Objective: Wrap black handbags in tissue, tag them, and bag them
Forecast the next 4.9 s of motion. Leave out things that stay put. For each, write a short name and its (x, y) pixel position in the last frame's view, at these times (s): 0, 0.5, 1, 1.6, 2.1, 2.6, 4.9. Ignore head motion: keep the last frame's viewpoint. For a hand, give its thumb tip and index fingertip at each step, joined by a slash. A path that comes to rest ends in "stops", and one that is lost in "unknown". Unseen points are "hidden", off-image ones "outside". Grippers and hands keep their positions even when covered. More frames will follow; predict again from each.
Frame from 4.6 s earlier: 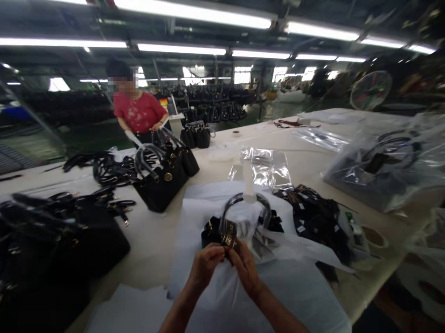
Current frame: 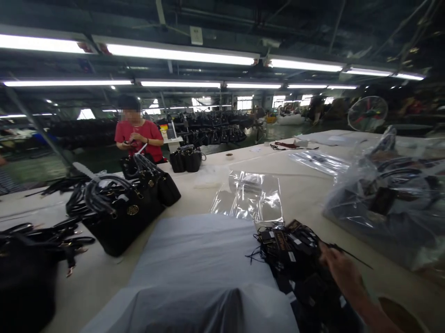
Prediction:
black handbag with wrapped handles: hidden outside (169, 332) (169, 332) (169, 332) (169, 332) hidden
white paper sheet: outside outside outside outside outside (118, 313) hidden
clear plastic bag: (248, 199) (248, 199) (248, 199) (248, 199) (248, 199) (248, 199) (229, 206)
right hand: (305, 243)/(304, 251) (211, 251)/(209, 248) (170, 261)/(178, 256) outside outside (174, 282)/(186, 269) (213, 219)/(215, 223)

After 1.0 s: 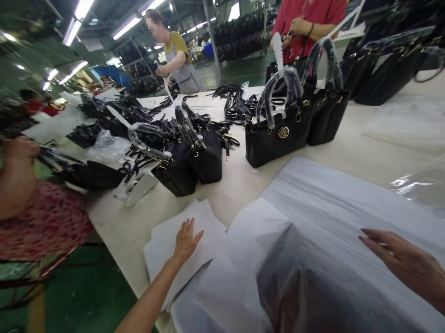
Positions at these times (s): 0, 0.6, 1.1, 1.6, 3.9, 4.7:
white paper sheet: (184, 248) (176, 247) (175, 242) (379, 319) hidden hidden
clear plastic bag: (424, 180) (424, 180) (424, 180) (424, 180) outside outside
left hand: (199, 233)/(194, 221) (191, 238)/(189, 229) (181, 237)/(184, 229) (229, 243)/(223, 215) unknown
right hand: (350, 233)/(347, 227) (206, 217)/(210, 216) (194, 221)/(196, 222) outside (417, 211)/(415, 218) (401, 243)/(418, 255)

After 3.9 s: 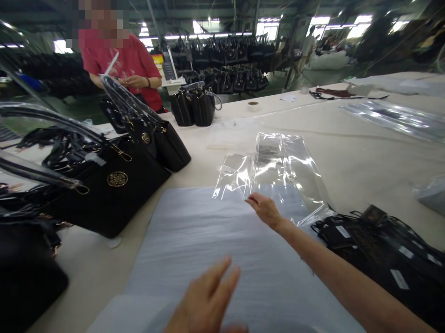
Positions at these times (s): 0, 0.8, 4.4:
clear plastic bag: (268, 180) (257, 195) (227, 278)
right hand: (245, 200)/(248, 206) (247, 241)/(257, 244) outside

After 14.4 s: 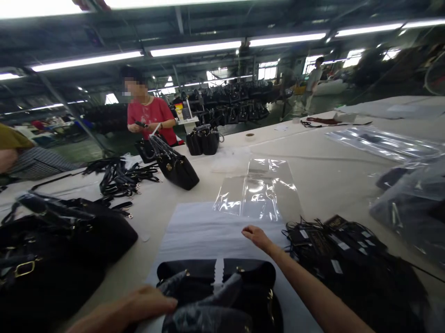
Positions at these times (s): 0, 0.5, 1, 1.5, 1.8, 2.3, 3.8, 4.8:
black handbag with gold emblem: hidden (221, 289) (221, 289) (221, 289) (221, 289) (221, 289) (216, 332) hidden
white tissue sheet: (219, 236) (218, 239) (222, 236) (224, 228) (220, 236) (212, 239) (200, 258) (204, 327)
right hand: (243, 233)/(243, 235) (236, 217)/(236, 211) (236, 222)/(235, 225) (237, 247)/(237, 250) (223, 227)/(223, 222) (220, 237)/(225, 239) (192, 245)/(196, 242) outside

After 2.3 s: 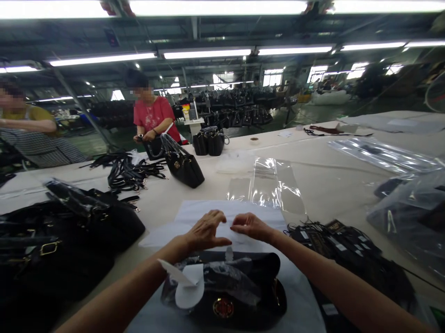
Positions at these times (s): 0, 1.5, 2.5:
black handbag with gold emblem: (224, 291) (223, 315) hidden
white tissue sheet: (222, 231) (217, 244) (227, 293)
left hand: (227, 246)/(229, 223) (212, 312)/(214, 317) unknown
right hand: (231, 229)/(234, 232) (213, 230)/(215, 230) (224, 312)/(222, 299)

